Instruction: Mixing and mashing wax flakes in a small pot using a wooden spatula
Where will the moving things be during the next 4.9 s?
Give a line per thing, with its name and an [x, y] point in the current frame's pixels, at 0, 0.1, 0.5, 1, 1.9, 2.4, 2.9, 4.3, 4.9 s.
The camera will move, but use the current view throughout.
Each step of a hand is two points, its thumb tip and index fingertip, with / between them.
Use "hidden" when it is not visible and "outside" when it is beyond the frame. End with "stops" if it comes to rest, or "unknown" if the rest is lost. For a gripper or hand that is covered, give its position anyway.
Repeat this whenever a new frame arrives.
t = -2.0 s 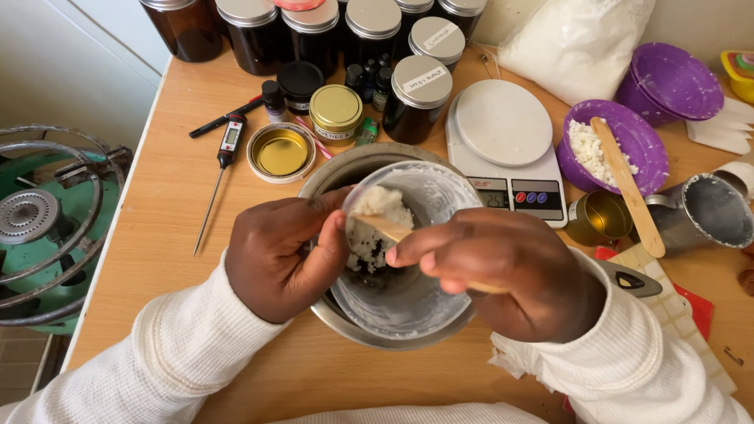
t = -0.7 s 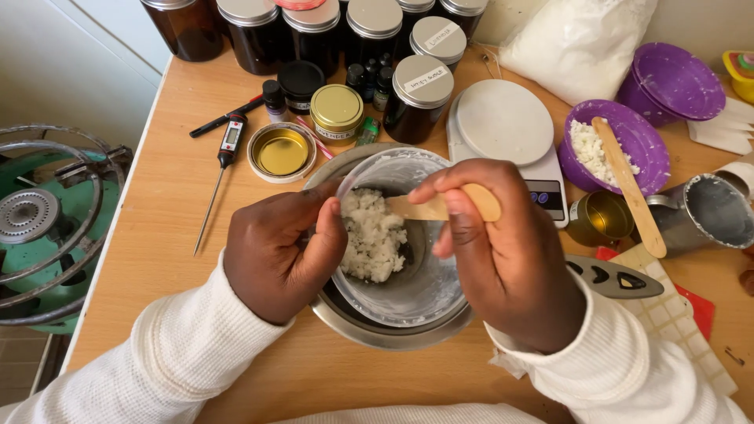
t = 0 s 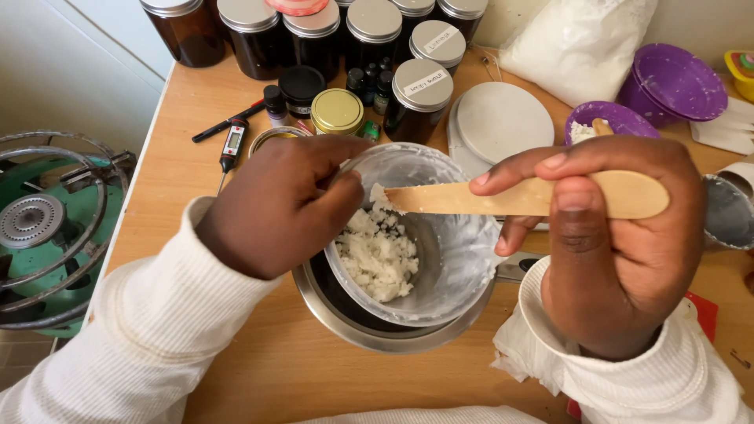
wooden spatula: [524, 197] [511, 198] [447, 211] [444, 227] [414, 238] [430, 236] [440, 247] [430, 219] [413, 246]
translucent plastic jug with wax flakes: [410, 236] [409, 239] [400, 237] [397, 244] stops
left hand: [351, 177]/[364, 197] [359, 178]/[392, 177] [359, 173]/[388, 153] [362, 180]/[387, 157] [361, 183]/[386, 158] [363, 185]/[387, 182] [362, 185]/[389, 163] [360, 182]/[382, 174] [362, 183]/[387, 170]
right hand: [572, 182]/[567, 169] [551, 186]/[543, 172] [479, 189]/[462, 179] [470, 220]/[461, 202] [446, 239]/[424, 224] [428, 242]/[409, 220] [433, 255]/[405, 241] [430, 226]/[414, 208] [431, 226]/[418, 217]

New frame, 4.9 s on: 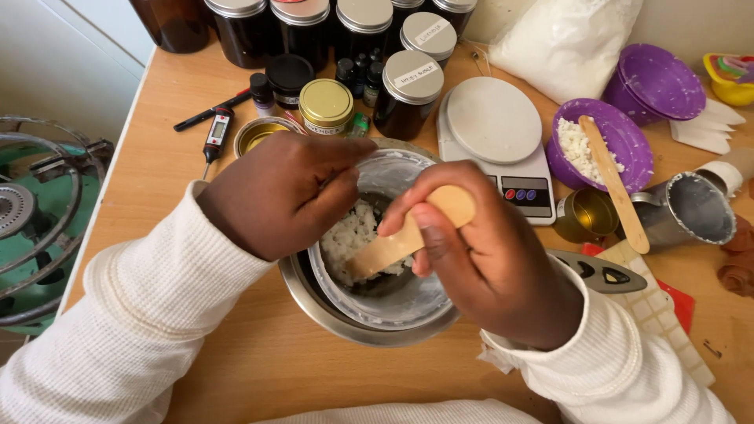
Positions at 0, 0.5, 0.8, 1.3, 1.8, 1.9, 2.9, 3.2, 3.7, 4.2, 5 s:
wooden spatula: [406, 236] [429, 222] [400, 217] [408, 229] [451, 230] [445, 227] [401, 237] [426, 230] [425, 214] [408, 248] [413, 215]
left hand: [353, 172]/[379, 160] [351, 174]/[378, 159] [350, 172]/[358, 181] [356, 175]/[379, 165] [358, 168]/[355, 187] [355, 163]/[346, 193] [330, 184]/[324, 195] stops
right hand: [424, 215]/[411, 206] [447, 217]/[432, 196] [421, 225]/[397, 205] [430, 214]/[419, 204] [455, 241]/[434, 219] [457, 239]/[438, 216] [422, 226]/[410, 214] [440, 235]/[426, 216] [441, 221]/[430, 200] [433, 244]/[415, 225] [435, 217]/[424, 193]

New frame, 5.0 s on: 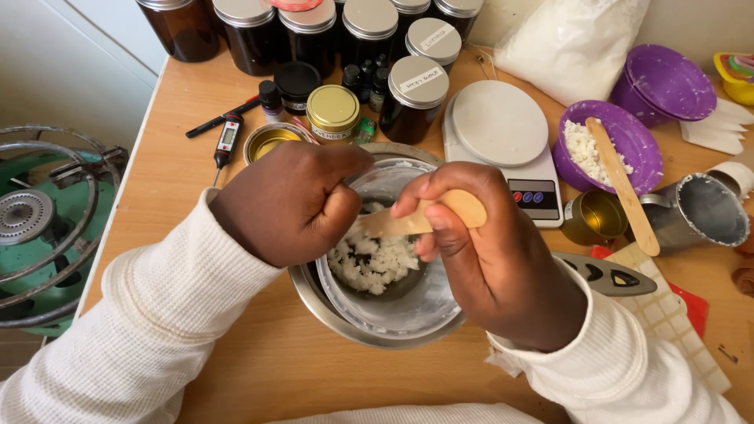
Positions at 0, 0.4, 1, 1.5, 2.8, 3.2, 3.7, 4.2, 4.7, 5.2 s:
wooden spatula: [417, 219] [452, 242] [440, 232] [418, 219] [445, 226] [414, 248] [436, 250] [400, 243] [433, 222] [442, 226]
right hand: [439, 221]/[427, 198] [468, 222]/[458, 201] [449, 217]/[448, 193] [442, 227]/[433, 205] [466, 223]/[459, 205] [432, 240]/[413, 233] [464, 240]/[454, 225] [422, 282]/[405, 288] [465, 211]/[458, 193] [422, 266]/[399, 246]

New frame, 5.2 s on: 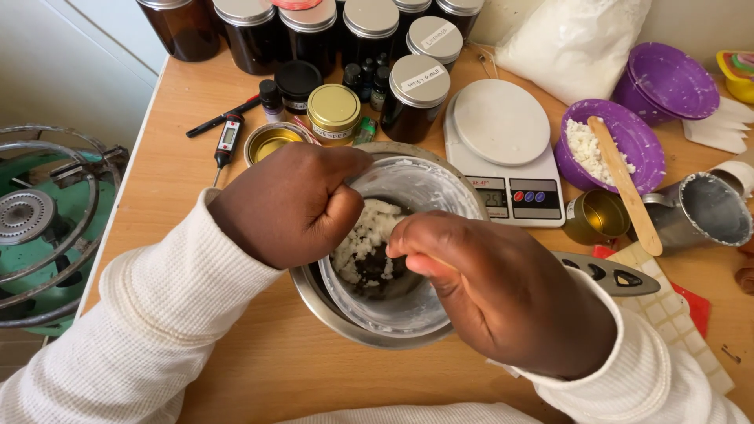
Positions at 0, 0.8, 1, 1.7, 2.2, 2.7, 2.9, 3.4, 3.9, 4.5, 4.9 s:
wooden spatula: [446, 224] [461, 232] [433, 217] [419, 222] [433, 252] [386, 235] [421, 223] [465, 225] [410, 236] [443, 208] [492, 208]
right hand: [425, 265]/[402, 244] [475, 230]/[470, 208] [451, 222]/[443, 199] [440, 222]/[440, 207] [422, 267]/[399, 261] [435, 272]/[416, 275] [442, 217]/[421, 208] [491, 209]/[490, 196] [433, 225]/[416, 223] [469, 202]/[457, 192] [533, 178]/[524, 174]

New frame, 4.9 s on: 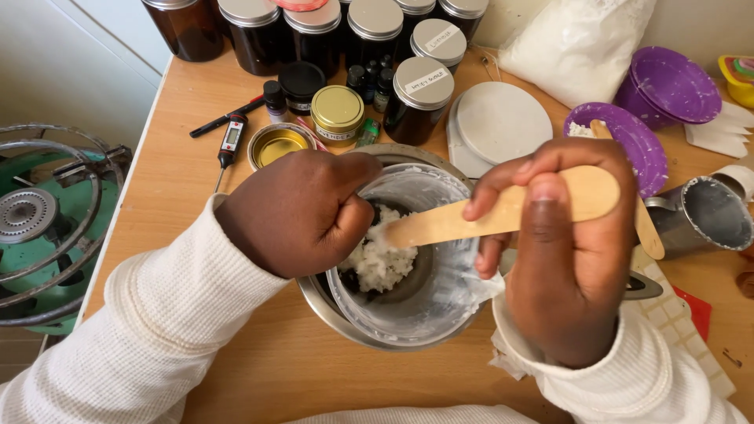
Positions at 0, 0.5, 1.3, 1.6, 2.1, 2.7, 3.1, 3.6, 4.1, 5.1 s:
wooden spatula: [500, 213] [445, 263] [456, 213] [485, 209] [400, 241] [434, 294] [429, 237] [456, 226] [500, 215] [494, 221]
left hand: [354, 205]/[344, 208] [355, 202]/[344, 208] [352, 198]/[348, 202] [354, 199]/[347, 202] [348, 193]/[344, 200] stops
right hand: [541, 184]/[531, 180] [437, 279]/[403, 272] [486, 214]/[460, 207] [512, 188]/[494, 184] [424, 282]/[402, 287] [444, 278]/[412, 289] [452, 233]/[430, 227] [468, 240]/[423, 223] [548, 190]/[529, 184] [522, 196]/[510, 189]

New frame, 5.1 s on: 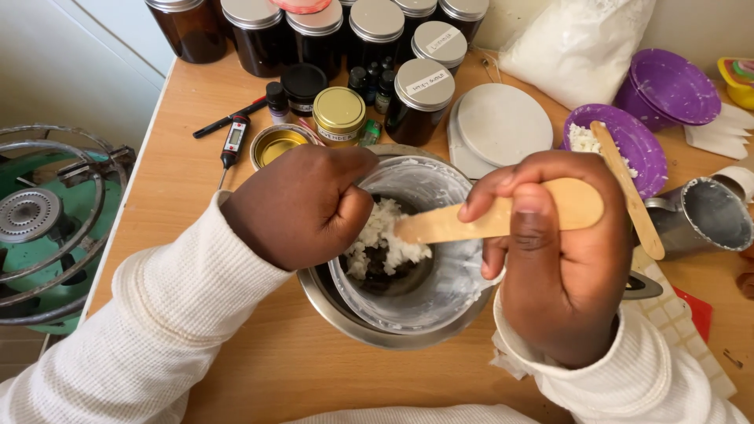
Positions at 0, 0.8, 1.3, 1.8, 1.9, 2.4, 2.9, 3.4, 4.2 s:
wooden spatula: [495, 218] [444, 219] [452, 215] [463, 201] [445, 205] [436, 244] [485, 231] [450, 191] [447, 232]
right hand: [522, 193]/[511, 187] [462, 207]/[442, 205] [473, 199]/[457, 195] [487, 198]/[474, 185] [472, 195]/[459, 187] [479, 263]/[413, 254] [505, 229]/[477, 227] [457, 191]/[475, 179] [464, 221]/[454, 218]

